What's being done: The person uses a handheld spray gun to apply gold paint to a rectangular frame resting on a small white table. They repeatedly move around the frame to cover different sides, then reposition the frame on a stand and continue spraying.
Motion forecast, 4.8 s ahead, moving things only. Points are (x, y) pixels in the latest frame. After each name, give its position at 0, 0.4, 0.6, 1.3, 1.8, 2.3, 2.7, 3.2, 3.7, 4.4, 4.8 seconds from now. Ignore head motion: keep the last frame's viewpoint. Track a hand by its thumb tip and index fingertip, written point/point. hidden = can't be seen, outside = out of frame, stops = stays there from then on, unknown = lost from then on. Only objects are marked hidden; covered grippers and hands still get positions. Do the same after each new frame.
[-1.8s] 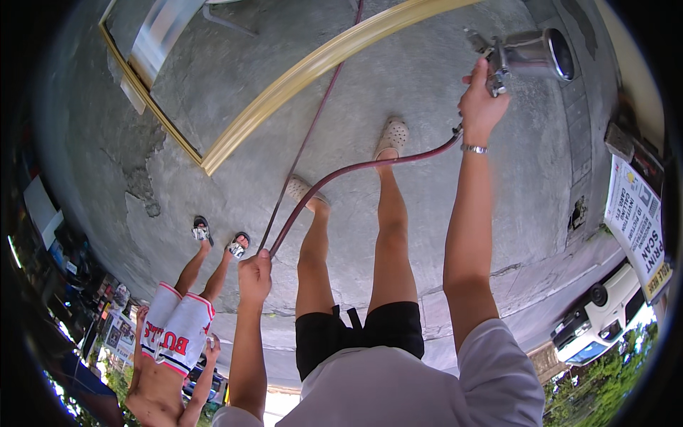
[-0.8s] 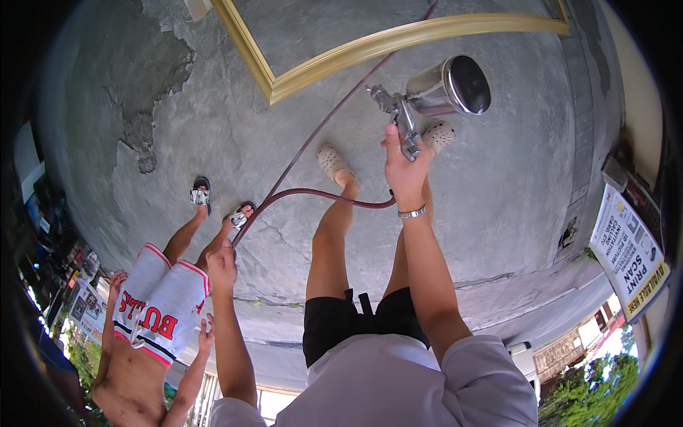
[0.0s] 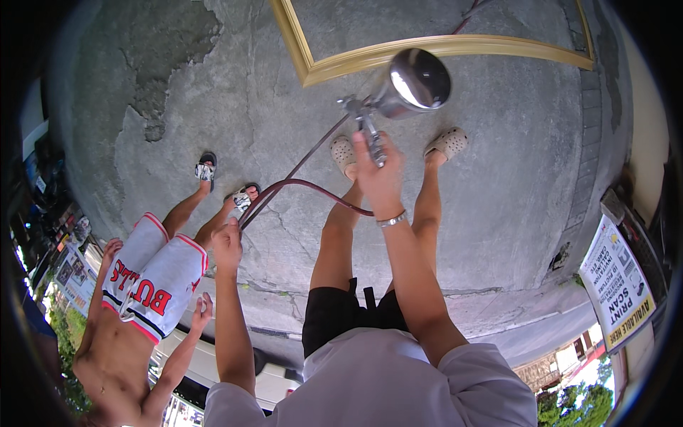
metal spray gun with cup: (384, 100) (534, 90) (566, 93) (662, 193) (573, 397) outside hidden hidden hidden hidden hidden
red air hose: (293, 181) (381, 160) (421, 153) (546, 283) (362, 369) (300, 358) (399, 236) (476, 155) (477, 77) (414, 27) (344, 28)
left hand: (233, 218)/(234, 240) (307, 205)/(300, 231) (348, 198)/(337, 227) (603, 242)/(599, 244) (442, 340)/(442, 337) (338, 353)/(353, 335) (340, 265)/(335, 261) (361, 218)/(358, 226) (397, 169)/(385, 205) (400, 202)/(391, 225) (386, 218)/(385, 245)
right hand: (355, 137)/(363, 144) (512, 98)/(505, 104) (547, 95)/(538, 101) (655, 233)/(637, 205) outside/(456, 410) outside unknown

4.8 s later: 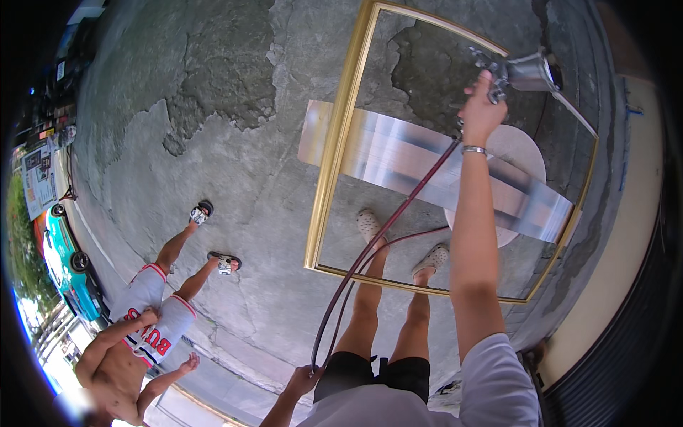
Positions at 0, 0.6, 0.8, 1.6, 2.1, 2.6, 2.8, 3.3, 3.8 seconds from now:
metal spray gun with cup: (512, 74) (477, 45) (513, 67) (495, 59) (570, 115) (604, 152) (614, 168) (622, 190) (620, 176)
red air hose: (376, 237) (372, 244) (378, 245) (387, 254) (422, 264) (452, 267) (461, 270) (460, 257) (462, 255)
left hand: (324, 369)/(319, 372) (324, 379)/(321, 382) (323, 378)/(320, 380) (333, 387)/(332, 386) (353, 396)/(350, 394) (364, 392)/(359, 386) (371, 390)/(367, 384) (375, 388)/(369, 382) (374, 388)/(369, 377)
right hand: (483, 70)/(472, 83) (449, 53)/(449, 68) (479, 65)/(472, 78) (470, 67)/(472, 76) (551, 117)/(545, 122) (590, 150)/(583, 155) (602, 164)/(595, 170) (613, 180)/(602, 183) (611, 169)/(603, 173)

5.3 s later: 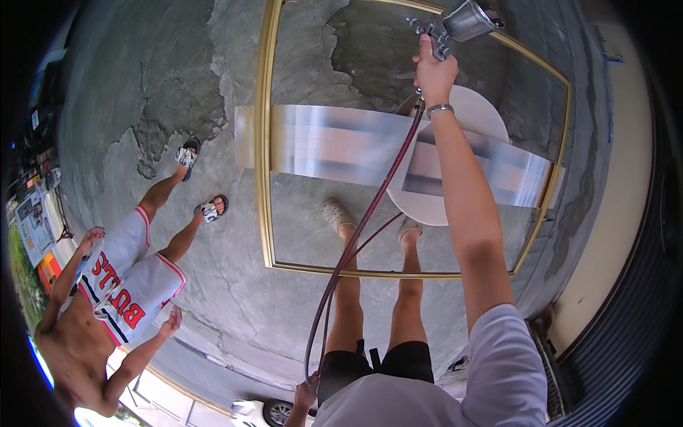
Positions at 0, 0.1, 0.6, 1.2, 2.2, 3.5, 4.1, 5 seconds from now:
metal spray gun with cup: (450, 29) (427, 20) (324, 10) outside (426, 6) (600, 118) (591, 136) (510, 47)
red air hose: (356, 235) (352, 234) (327, 221) (347, 225) (366, 236) (445, 252) (415, 242) (380, 242)
left hand: (317, 378)/(315, 374) (316, 379)/(316, 376) (315, 376)/(318, 374) (316, 377)/(319, 372) (325, 382)/(326, 380) (358, 389)/(353, 385) (347, 389)/(343, 384) (322, 383)/(326, 381)
right hand: (425, 36)/(421, 50) (399, 31)/(397, 46) (305, 19)/(307, 34) (362, 12)/(367, 28) (401, 18)/(407, 37) (585, 114)/(576, 126) (577, 126)/(566, 128) (480, 49)/(474, 61)

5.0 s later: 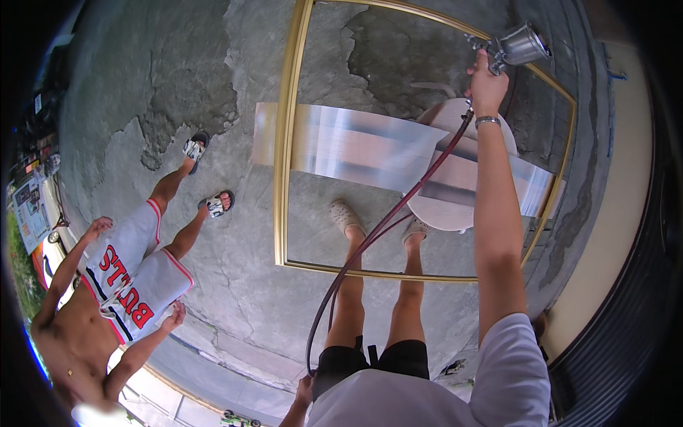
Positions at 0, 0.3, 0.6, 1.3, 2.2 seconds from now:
metal spray gun with cup: (507, 50) (414, 0) (348, 7) (554, 413) outside
red air hose: (374, 233) (348, 225) (340, 224) (389, 297) (396, 399)
left hand: (315, 373)/(319, 372) (314, 372)/(320, 372) (319, 370)/(325, 370) (300, 328)/(301, 328) (414, 404)/(424, 388)
right hand: (480, 50)/(473, 61) (383, 13)/(387, 32) (331, 5)/(332, 29) (507, 426)/(514, 389) outside

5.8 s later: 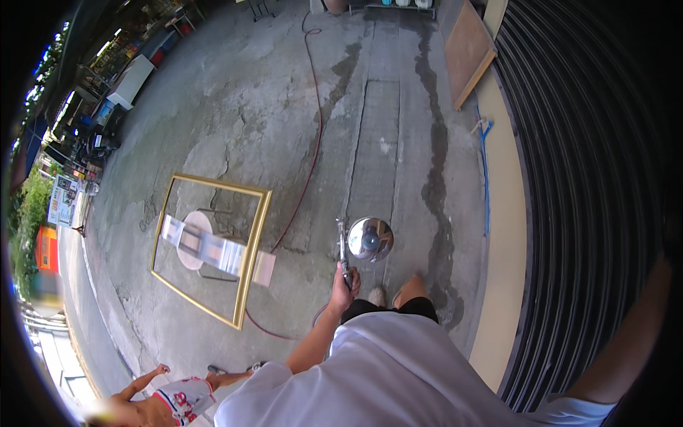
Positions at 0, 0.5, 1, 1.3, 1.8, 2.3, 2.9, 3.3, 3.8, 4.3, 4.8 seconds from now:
metal spray gun with cup: (359, 241) (352, 133) (314, 82) (280, 58) (260, 51) (257, 39) (223, 34) (213, 36) (203, 38) (193, 34) (192, 26)
red air hose: (280, 335) (288, 259) (331, 149) (299, 108) (308, 63) (295, 38) (243, 33) (261, 6) (254, 6) (211, 28) (207, 20)
left hand: (337, 261)/(352, 283) (339, 158)/(360, 173) (316, 103)/(337, 105) (284, 75)/(303, 74) (278, 56)/(293, 51) (270, 40)/(282, 35) (230, 33)/(241, 30) (224, 33)/(231, 29) (211, 35)/(218, 33) (198, 33)/(203, 31) (197, 24)/(201, 23)

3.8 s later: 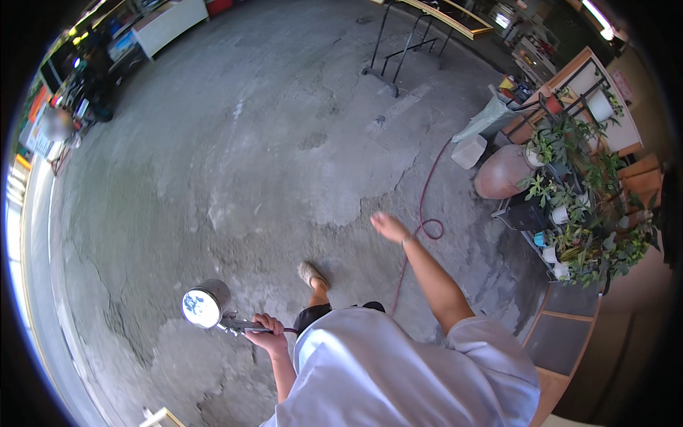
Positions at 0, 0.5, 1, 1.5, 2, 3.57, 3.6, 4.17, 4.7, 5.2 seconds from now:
metal spray gun with cup: (216, 312) (197, 174) (224, 87) (249, 41) (254, 29) outside outside outside outside outside
red air hose: (401, 278) (252, 218) (267, 108) (274, 51) (277, 35) outside outside outside outside outside
left hand: (241, 324)/(262, 326) (211, 190)/(227, 198) (238, 96)/(249, 101) (257, 45)/(263, 50) (260, 30)/(267, 34) outside outside outside outside outside
right hand: (371, 221)/(375, 223) (368, 286)/(372, 295) (346, 85)/(350, 93) (356, 124)/(365, 132) (351, 90)/(353, 97) (347, 17)/(347, 22) (348, 17)/(348, 20) (354, 38)/(354, 41) (362, 12)/(360, 16) (338, 19)/(337, 23)

